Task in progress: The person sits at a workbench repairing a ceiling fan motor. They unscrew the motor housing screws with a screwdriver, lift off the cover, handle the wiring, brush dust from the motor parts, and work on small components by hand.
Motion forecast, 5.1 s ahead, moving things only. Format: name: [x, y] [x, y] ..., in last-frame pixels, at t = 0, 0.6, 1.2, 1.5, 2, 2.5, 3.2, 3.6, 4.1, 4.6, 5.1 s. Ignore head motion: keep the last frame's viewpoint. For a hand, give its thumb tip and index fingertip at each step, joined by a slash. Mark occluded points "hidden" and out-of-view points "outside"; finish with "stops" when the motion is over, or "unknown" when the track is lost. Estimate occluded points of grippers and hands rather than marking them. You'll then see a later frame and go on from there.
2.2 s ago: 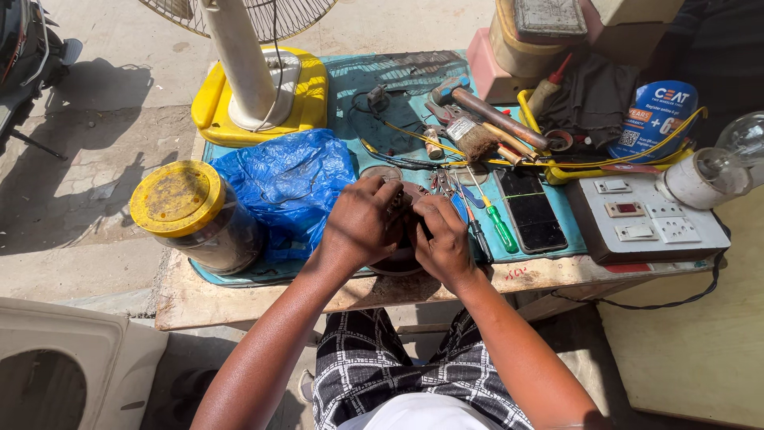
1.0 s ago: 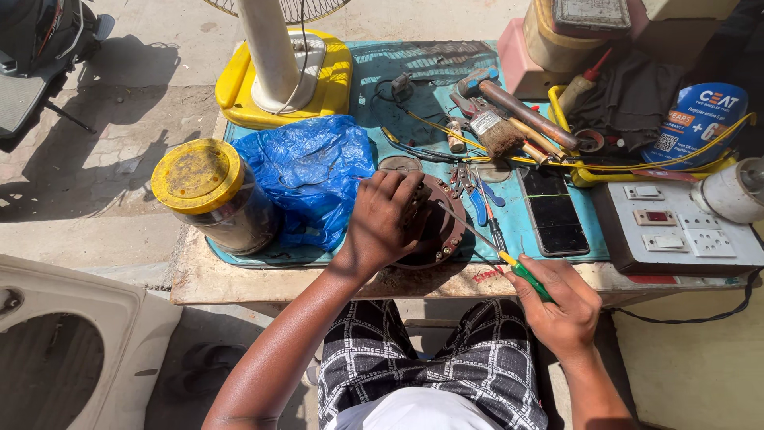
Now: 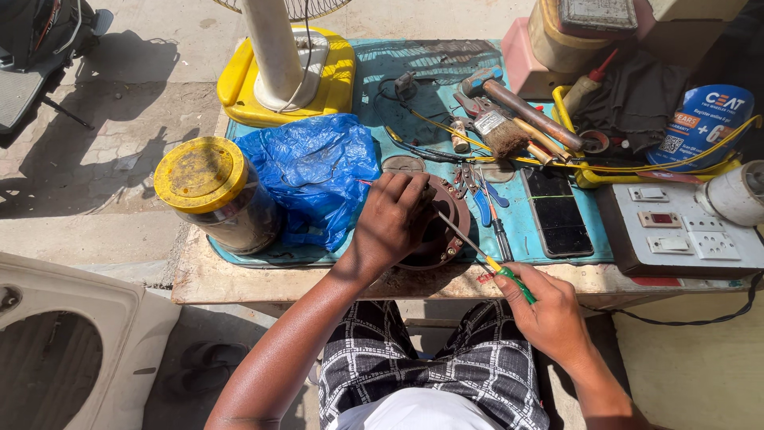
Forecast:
green-handled screwdriver: [491, 262] [496, 255] [499, 257] [506, 249] [498, 259] [500, 251] [497, 258] [497, 259] [493, 257] stops
right hand: [499, 277]/[504, 261] [511, 270]/[510, 271] [516, 267]/[531, 269] [521, 265]/[540, 260] [500, 291]/[515, 276] [514, 265]/[532, 263] [507, 272]/[510, 279] [507, 272]/[505, 283] [519, 287]/[512, 266] stops

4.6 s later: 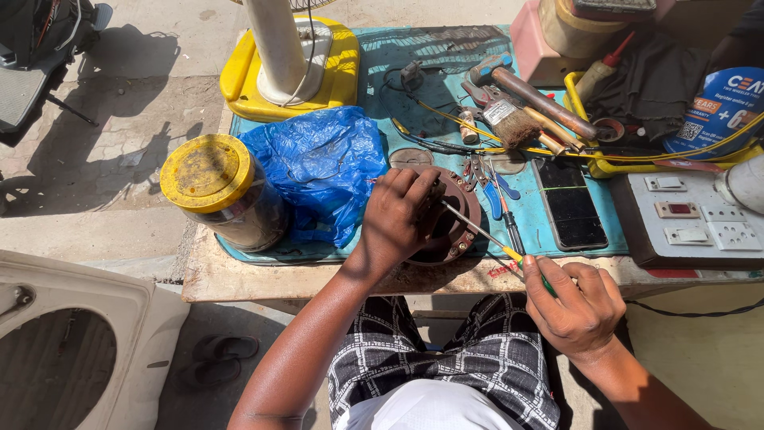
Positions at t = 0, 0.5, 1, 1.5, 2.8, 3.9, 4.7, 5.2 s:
green-handled screwdriver: [506, 250] [503, 248] [503, 248] [505, 248] [506, 250] [503, 258] [546, 229] [520, 198]
left hand: [438, 213]/[435, 169] [437, 212]/[433, 169] [435, 214]/[434, 170] [433, 213]/[433, 171] [440, 209]/[436, 170] [442, 225]/[435, 177] [429, 210]/[436, 170] [395, 212]/[438, 164]
right hand: [535, 278]/[527, 258] [534, 277]/[525, 257] [533, 275]/[525, 259] [534, 273]/[527, 259] [521, 268]/[516, 259] [515, 279]/[518, 256] [555, 252]/[561, 235] [515, 215]/[526, 196]

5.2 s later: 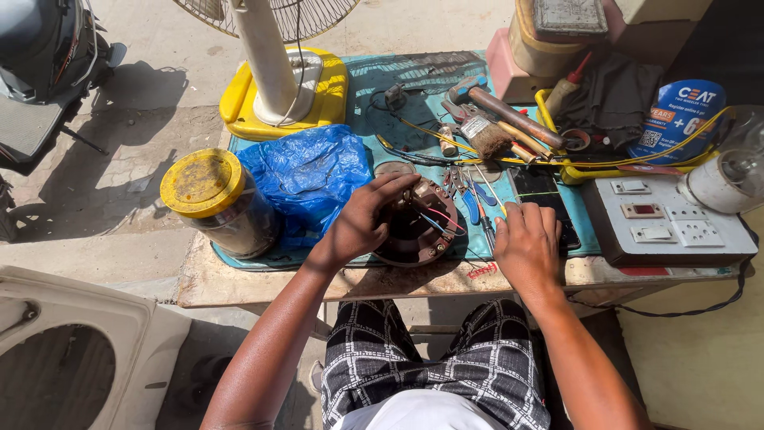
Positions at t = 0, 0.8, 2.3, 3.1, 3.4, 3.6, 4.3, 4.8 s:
small cylindrical capacitor with wires: [448, 141] [451, 129] [416, 120] [378, 123] [382, 125] [385, 126] [394, 131] [387, 129]
worn paintbrush with red handle: [475, 128] hidden hidden [491, 107] [479, 96] [431, 107] [447, 83] [432, 109]
left hand: [380, 222]/[417, 175] [392, 175]/[401, 148] [420, 122]/[427, 108] [397, 129]/[388, 113] [400, 132]/[387, 125] [406, 138]/[394, 127] [410, 144]/[401, 123] [410, 142]/[401, 123]
right hand: [496, 223]/[505, 206] [444, 119]/[455, 109] [430, 103]/[430, 100] [483, 120]/[495, 106] [464, 106]/[483, 84] [428, 118]/[430, 100] [439, 105]/[444, 92] [436, 123]/[436, 112]

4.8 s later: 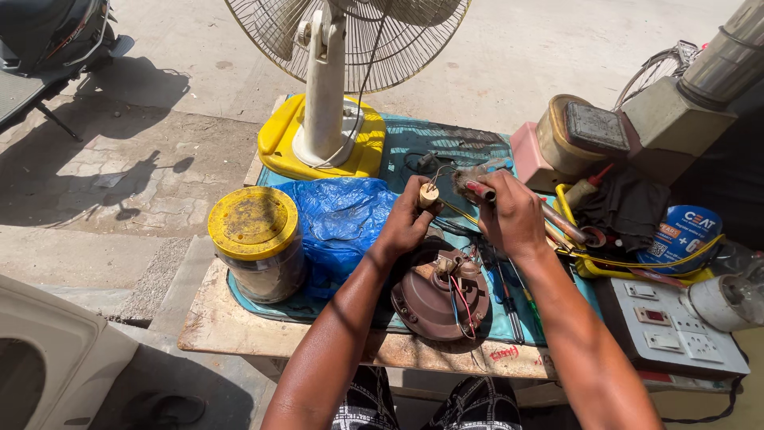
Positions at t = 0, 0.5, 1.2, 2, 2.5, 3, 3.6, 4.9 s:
small cylindrical capacitor with wires: [427, 195] [431, 208] [425, 206] [419, 203] [409, 201] [416, 212] [410, 211] [416, 198]
worn paintbrush with red handle: [474, 186] [491, 198] [472, 206] [469, 204] [453, 206] [461, 196] [455, 196] [574, 197]
left hand: [438, 208]/[433, 189] [425, 220]/[434, 197] [428, 220]/[434, 198] [407, 171]/[433, 172] [405, 179]/[431, 167] [418, 204]/[440, 167] [396, 210]/[422, 148] [397, 176]/[416, 181]
right hand: [476, 200]/[479, 191] [489, 205]/[491, 190] [479, 204]/[484, 191] [462, 214]/[463, 198] [448, 216]/[459, 201] [463, 204]/[470, 190] [452, 208]/[453, 193] [561, 199]/[580, 196]

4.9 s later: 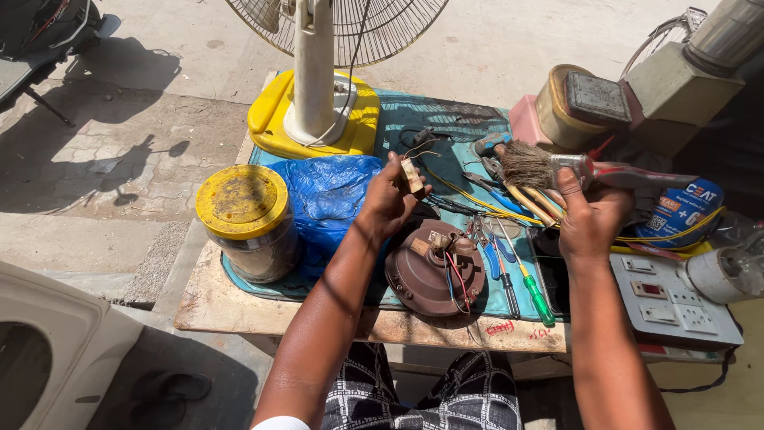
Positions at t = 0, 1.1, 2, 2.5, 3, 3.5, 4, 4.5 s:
small cylindrical capacitor with wires: [412, 176] [420, 174] [430, 182] [409, 163] hidden hidden hidden hidden
worn paintbrush with red handle: [573, 170] [475, 177] [472, 175] [557, 139] [462, 175] stops
left hand: [393, 153]/[412, 158] [377, 154]/[423, 148] [415, 163]/[442, 156] [410, 159]/[420, 145] [437, 178]/[449, 186] [451, 195]/[449, 197] [451, 193]/[447, 198] [446, 189]/[442, 202]
right hand: [559, 173]/[579, 168] [465, 191]/[470, 179] [463, 188]/[472, 171] [534, 150]/[546, 138] [480, 149]/[470, 151] [491, 187]/[486, 178] [511, 156]/[509, 157] [486, 178]/[479, 174]

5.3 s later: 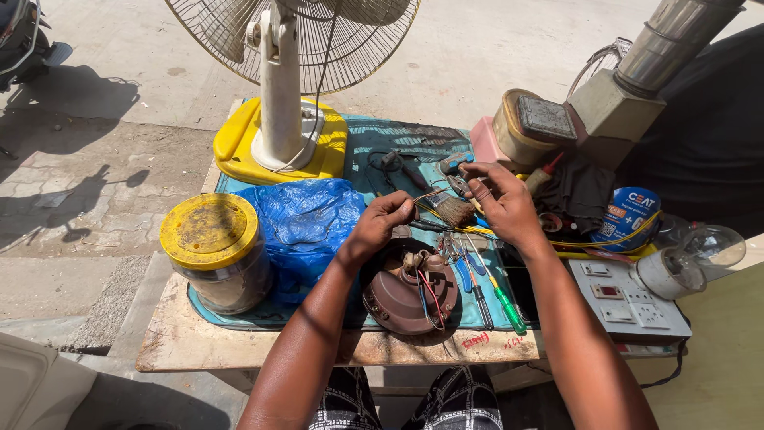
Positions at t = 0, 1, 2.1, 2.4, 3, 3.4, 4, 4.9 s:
left hand: [411, 204]/[411, 220] [417, 210]/[426, 214] [427, 208]/[425, 211] [426, 209]/[423, 210] [427, 213]/[423, 213] stops
right hand: [472, 185]/[467, 173] [472, 199]/[460, 185] [441, 213]/[445, 207] [450, 202]/[449, 199] [447, 207]/[451, 200] [443, 213]/[443, 214] [454, 206]/[442, 221] [457, 203]/[450, 211]

